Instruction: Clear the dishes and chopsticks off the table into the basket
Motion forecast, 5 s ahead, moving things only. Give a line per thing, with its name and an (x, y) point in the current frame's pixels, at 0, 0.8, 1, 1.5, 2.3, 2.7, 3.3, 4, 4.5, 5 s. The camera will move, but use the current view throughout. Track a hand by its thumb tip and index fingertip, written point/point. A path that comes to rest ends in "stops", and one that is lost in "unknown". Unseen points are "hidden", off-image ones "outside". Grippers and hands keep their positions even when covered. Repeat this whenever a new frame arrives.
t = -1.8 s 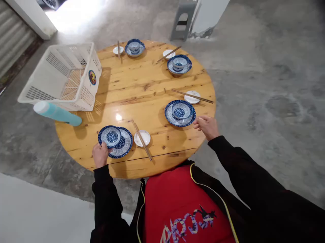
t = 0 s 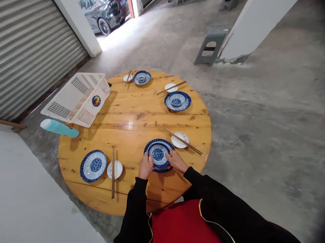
blue patterned bowl: (158, 155) (220, 111) (208, 102) (180, 101) (179, 103) (181, 96) (186, 57) (148, 64) (143, 77) (143, 80)
left hand: (150, 156)/(152, 158) (213, 114)/(214, 116) (202, 107)/(203, 107) (178, 105)/(171, 106) (176, 106)/(171, 109) (179, 99)/(172, 103) (185, 59)/(179, 65) (150, 67)/(148, 72) (146, 78)/(144, 84) (145, 80)/(143, 87)
right hand: (163, 154)/(164, 157) (228, 110)/(230, 114) (216, 100)/(218, 103) (184, 95)/(178, 94) (181, 99)/(181, 103) (184, 89)/(186, 92) (188, 52)/(188, 56) (149, 61)/(150, 62) (143, 74)/(142, 78) (142, 77)/(139, 81)

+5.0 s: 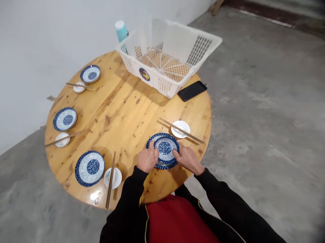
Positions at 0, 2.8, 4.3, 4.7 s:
blue patterned bowl: (166, 148) hidden (133, 72) (135, 64)

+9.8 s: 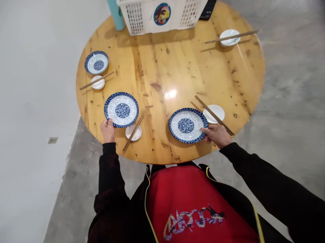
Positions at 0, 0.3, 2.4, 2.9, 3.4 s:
blue patterned plate: (96, 63) (96, 63) (84, 65) (99, 69) (118, 75)
blue patterned plate: (121, 110) (165, 116) (180, 121) stops
left hand: (111, 118)/(112, 123) (146, 119)/(144, 125) (82, 74)/(85, 79) unknown
right hand: (198, 129)/(205, 132) (190, 131)/(196, 135) unknown

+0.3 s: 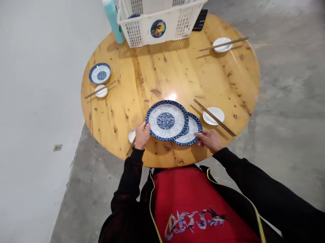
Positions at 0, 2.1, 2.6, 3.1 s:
blue patterned plate: (100, 74) (91, 77) (104, 80) (122, 84)
blue patterned plate: (167, 121) (181, 125) stops
left hand: (149, 124)/(147, 130) (89, 85)/(91, 89) unknown

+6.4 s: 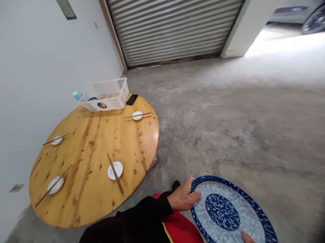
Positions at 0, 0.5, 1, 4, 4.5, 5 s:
blue patterned plate: (229, 213) (240, 134) (195, 87) (120, 103) stops
left hand: (207, 198)/(201, 184) (218, 128)/(212, 127) (185, 89)/(181, 92) (123, 105)/(125, 107) (149, 117)/(150, 120) (149, 112)/(147, 116)

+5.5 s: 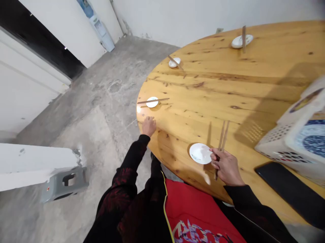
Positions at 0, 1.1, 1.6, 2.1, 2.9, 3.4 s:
pair of wooden chopsticks: (221, 148) (159, 103) (135, 91) (137, 82) (156, 69) (168, 55)
pair of wooden chopsticks: (153, 101) (164, 107) (140, 93) (139, 84) (157, 74) (169, 58)
pair of wooden chopsticks: (176, 63) (176, 63) (176, 63) (176, 63) (179, 62) (173, 69)
left hand: (154, 121)/(154, 119) (153, 123)/(153, 121) (134, 105)/(134, 108) (129, 87)/(129, 92) (169, 57)/(174, 55) (165, 66)/(166, 68)
right hand: (209, 148)/(211, 151) (152, 105)/(152, 113) (130, 88)/(133, 97) (134, 75)/(137, 85) (154, 67)/(151, 76) (169, 48)/(167, 58)

